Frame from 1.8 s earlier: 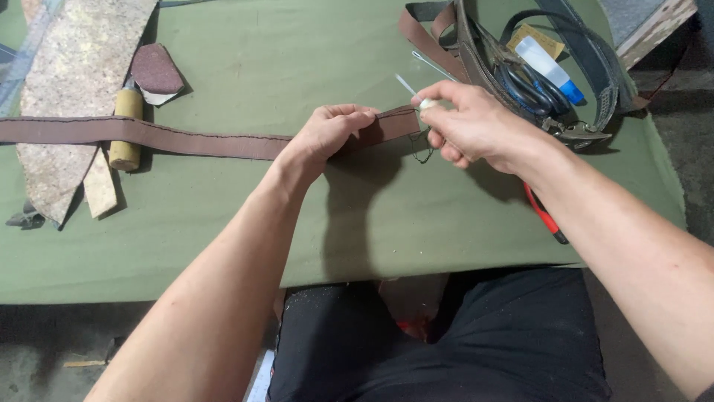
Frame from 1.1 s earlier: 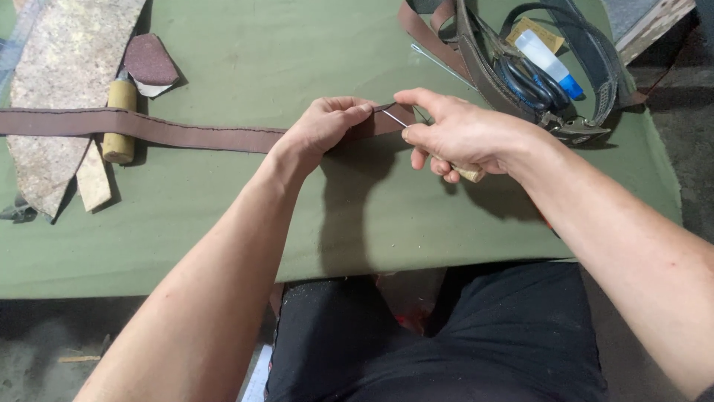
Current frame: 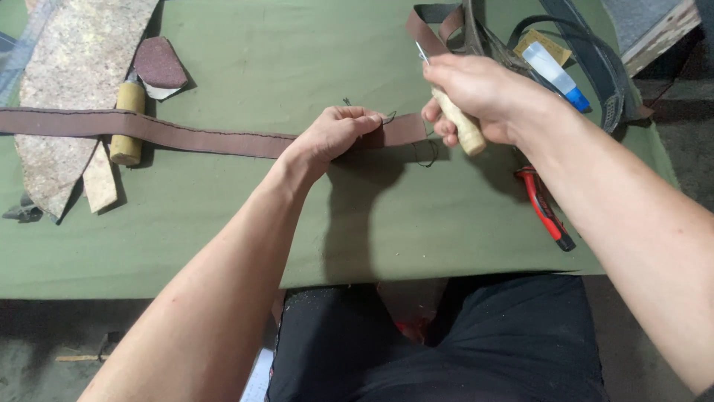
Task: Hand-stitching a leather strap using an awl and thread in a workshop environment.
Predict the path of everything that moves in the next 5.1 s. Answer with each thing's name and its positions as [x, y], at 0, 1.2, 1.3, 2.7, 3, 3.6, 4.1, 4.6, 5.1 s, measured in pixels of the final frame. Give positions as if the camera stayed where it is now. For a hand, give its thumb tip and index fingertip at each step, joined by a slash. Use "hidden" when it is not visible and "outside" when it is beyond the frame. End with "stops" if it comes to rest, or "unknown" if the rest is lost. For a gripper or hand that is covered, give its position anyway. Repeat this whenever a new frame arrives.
long brown stitched leather strap: [212, 141] [216, 141] [216, 141] [211, 139] [210, 138] [202, 137] stops
stitching awl with pale wooden handle: [456, 116] [458, 157] [458, 156] [452, 165] [449, 167] [435, 148] [439, 147] [464, 146] [475, 153]
left hand: [379, 119]/[386, 129] [380, 121]/[388, 125] [379, 122]/[388, 126] [396, 123]/[396, 121] [384, 124]/[387, 119] [375, 120]/[385, 115] [370, 118]/[382, 115] [368, 130]/[387, 117] [332, 126]/[329, 118]
right hand: [426, 69]/[420, 71] [406, 141]/[426, 114] [406, 142]/[426, 115] [405, 145]/[421, 116] [400, 140]/[424, 111] [397, 128]/[396, 122] [398, 131]/[396, 120] [416, 133]/[412, 140] [426, 135]/[424, 136]

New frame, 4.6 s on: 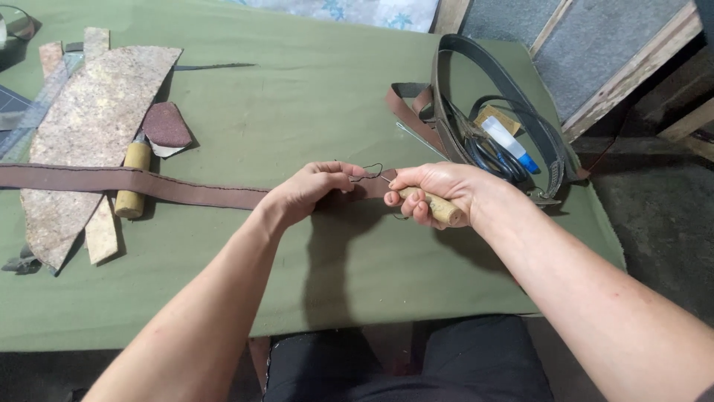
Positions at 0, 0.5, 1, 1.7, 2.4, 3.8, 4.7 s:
long brown stitched leather strap: [207, 195] [202, 195] [189, 191] [213, 191] [215, 191] [216, 190] [210, 192]
stitching awl with pale wooden handle: [433, 205] [443, 212] [436, 215] [440, 219] [440, 218] [433, 214] [408, 238]
left hand: [352, 193]/[368, 181] [320, 186]/[317, 179] [289, 170]/[289, 159] [373, 184]/[368, 192] [371, 186]/[376, 190] [371, 194]/[373, 196] [369, 194]/[372, 193]
right hand: [392, 194]/[389, 199] [401, 196]/[399, 196] [396, 200]/[394, 198] [401, 203]/[389, 199] [401, 201]/[392, 199] [396, 211]/[398, 214] [381, 206]/[379, 192]

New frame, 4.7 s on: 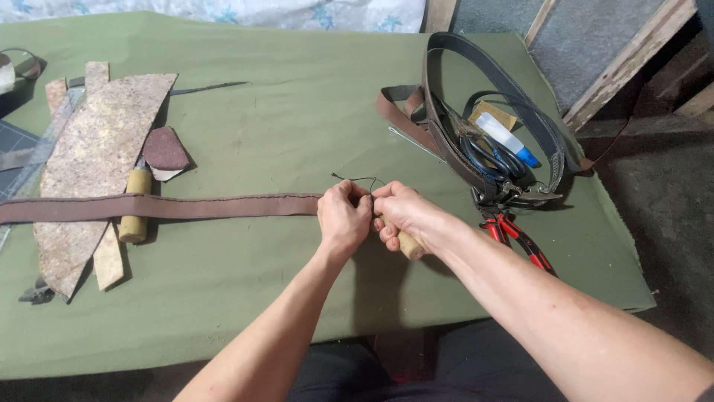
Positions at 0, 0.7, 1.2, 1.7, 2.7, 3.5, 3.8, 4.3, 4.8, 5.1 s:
stitching awl with pale wooden handle: [406, 241] [399, 244] [404, 246] [403, 248] [403, 247] [388, 227] [381, 231] [358, 196] stops
left hand: [365, 199]/[368, 198] [358, 180]/[360, 185] [359, 189]/[365, 195] [366, 199]/[362, 208] [350, 184]/[357, 197] [360, 181]/[368, 193] [360, 174]/[361, 180] [346, 170]/[345, 181] stops
right hand: [377, 210]/[374, 197] [374, 198]/[365, 186] [375, 203]/[371, 193] [378, 204]/[370, 203] [372, 204]/[367, 189] [363, 204]/[369, 184] [353, 207]/[367, 178] [350, 182]/[347, 202] [355, 181]/[349, 203] [358, 183]/[363, 207]

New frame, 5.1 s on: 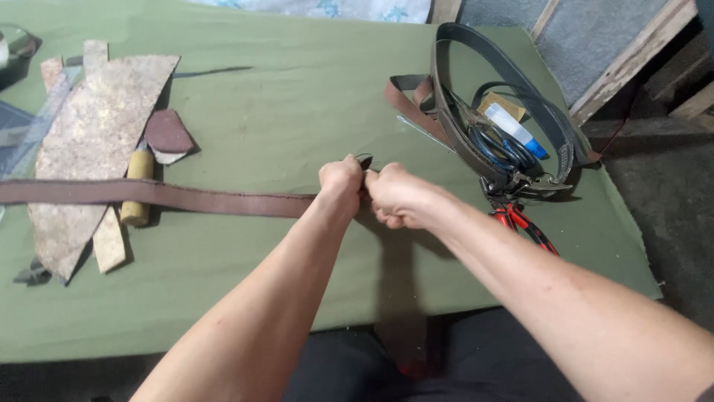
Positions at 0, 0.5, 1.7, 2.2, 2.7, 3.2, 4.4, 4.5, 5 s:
long brown stitched leather strap: [205, 201] [205, 202] [209, 208] [215, 199] [216, 212] [216, 214] [220, 207] stops
stitching awl with pale wooden handle: [369, 182] [370, 180] [362, 193] [403, 191] [409, 196] [411, 193] [421, 192] [423, 198] [425, 200]
left hand: [355, 156]/[352, 172] [363, 161]/[361, 176] [356, 162]/[360, 172] [353, 155]/[361, 153] [372, 143]/[368, 153] [361, 138]/[359, 144] [377, 156]/[376, 146] [379, 152]/[381, 145] [396, 137]/[386, 142]
right hand: [367, 173]/[370, 198] [373, 167]/[372, 183] [358, 169]/[354, 196] [376, 170]/[385, 176] [375, 175]/[380, 175] [381, 163]/[383, 150] [394, 166]/[397, 130] [394, 169]/[386, 137] [395, 167]/[387, 140]

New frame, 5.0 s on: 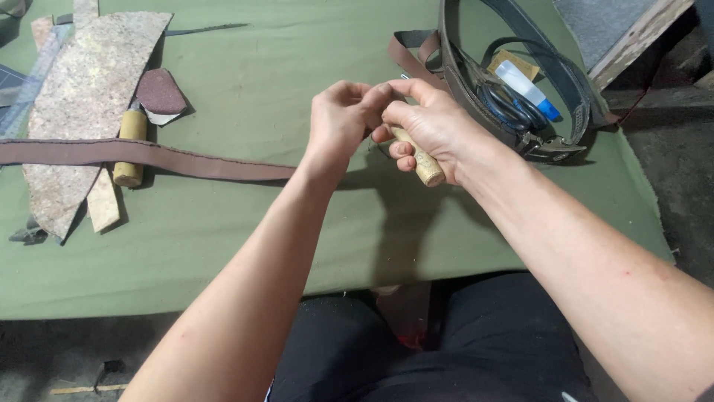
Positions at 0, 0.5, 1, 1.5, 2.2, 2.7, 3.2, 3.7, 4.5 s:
long brown stitched leather strap: [205, 166] [206, 169] [209, 170] [210, 181] stops
stitching awl with pale wooden handle: [418, 156] [418, 160] [423, 171] [414, 187] [410, 177] [398, 141] [382, 136] [381, 137] [377, 133]
left hand: [389, 89]/[380, 96] [377, 94]/[374, 98] [382, 118]/[383, 117] [382, 122]/[386, 135] [377, 118]/[382, 131] [381, 116]/[382, 138] [362, 123]/[365, 139] [369, 120]/[365, 141] [363, 116]/[371, 131]
right hand: [386, 119]/[379, 91] [384, 124]/[376, 99] [392, 137]/[387, 122] [391, 146]/[390, 125] [386, 147]/[390, 123] [397, 143]/[416, 105] [380, 133]/[383, 138] [379, 129]/[383, 139] [368, 125]/[373, 149]

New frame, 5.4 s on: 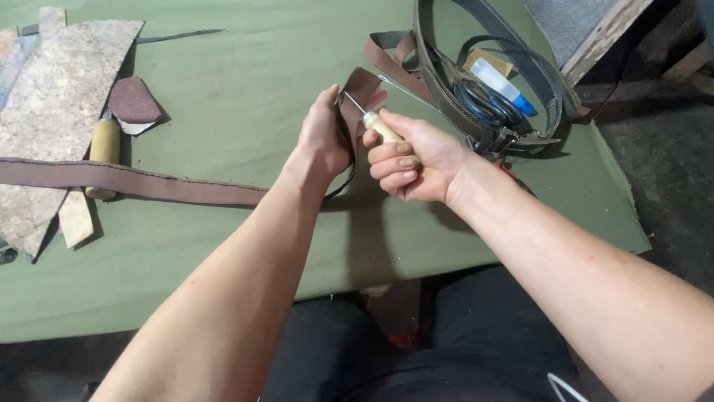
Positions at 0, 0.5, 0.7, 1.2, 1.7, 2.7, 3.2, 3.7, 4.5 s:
long brown stitched leather strap: [190, 191] [192, 186] [188, 185] [190, 185] [190, 185] [197, 190] [233, 196] [196, 190] [196, 187]
stitching awl with pale wooden handle: [383, 131] [379, 135] [367, 135] hidden hidden [391, 156] [399, 147] [389, 153] [376, 148]
left hand: [342, 86]/[373, 93] [350, 95]/[370, 91] [349, 115]/[359, 118] [357, 115]/[377, 121] [355, 121]/[367, 132] [327, 95]/[357, 105] [301, 63]/[294, 69] [361, 116]/[362, 112] [360, 130]/[360, 128]
right hand: [378, 112]/[374, 136] [374, 116]/[378, 140] [361, 133]/[370, 155] [355, 126]/[359, 163] [353, 126]/[372, 153] [382, 120]/[371, 136] [385, 107]/[379, 127] [371, 115]/[382, 110] [364, 144]/[368, 131]

